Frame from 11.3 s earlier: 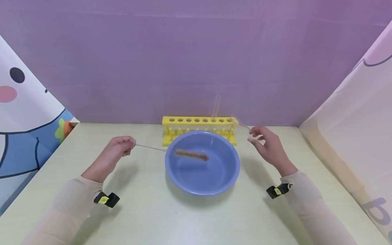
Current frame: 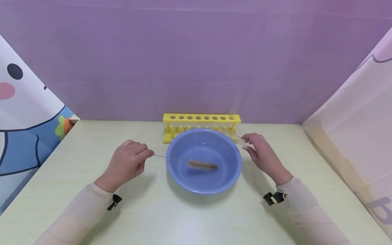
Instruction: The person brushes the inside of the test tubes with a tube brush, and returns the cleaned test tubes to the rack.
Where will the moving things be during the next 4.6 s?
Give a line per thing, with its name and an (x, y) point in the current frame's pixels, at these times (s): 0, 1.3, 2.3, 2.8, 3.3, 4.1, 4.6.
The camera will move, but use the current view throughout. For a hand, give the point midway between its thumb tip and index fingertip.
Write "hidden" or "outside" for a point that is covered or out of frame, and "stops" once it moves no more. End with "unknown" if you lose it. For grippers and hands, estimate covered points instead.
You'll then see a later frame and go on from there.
wire tube brush with brown bristles: (191, 163) (180, 144) (182, 142) stops
clear glass test tube: (241, 140) (241, 147) (239, 147) (239, 148) (239, 147) (236, 146) (235, 147)
left hand: (145, 154) (123, 139) (126, 136) (129, 134) (127, 131) stops
right hand: (243, 143) (242, 150) (240, 150) (239, 149) (239, 149) (237, 151) (237, 151)

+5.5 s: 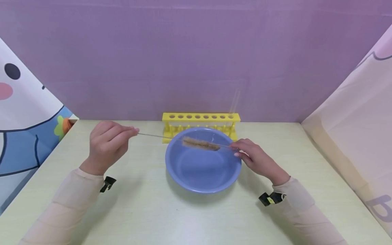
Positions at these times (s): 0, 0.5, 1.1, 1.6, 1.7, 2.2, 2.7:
wire tube brush with brown bristles: (186, 140) (187, 140) (190, 141) (191, 142) (191, 142) (193, 143) (195, 143)
clear glass test tube: (230, 148) (228, 147) (227, 147) (225, 147) stops
left hand: (131, 129) (134, 131) (137, 133) (139, 136) (140, 137) (144, 139) (146, 140)
right hand: (231, 152) (230, 151) (228, 150) (226, 149) (225, 149) (223, 148) (220, 147)

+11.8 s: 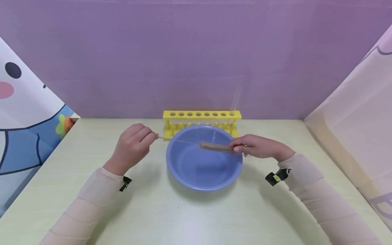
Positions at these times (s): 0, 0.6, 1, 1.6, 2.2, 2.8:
wire tube brush with brown bristles: (203, 145) (199, 143) (193, 141) (185, 138) (178, 136) (175, 133)
clear glass test tube: (233, 150) (234, 150) (235, 149) (237, 148) (240, 147) (245, 147)
left hand: (153, 134) (146, 133) (140, 131) (131, 128) (123, 125) (120, 124)
right hand: (231, 152) (235, 152) (236, 152) (237, 151) (240, 150) (242, 148)

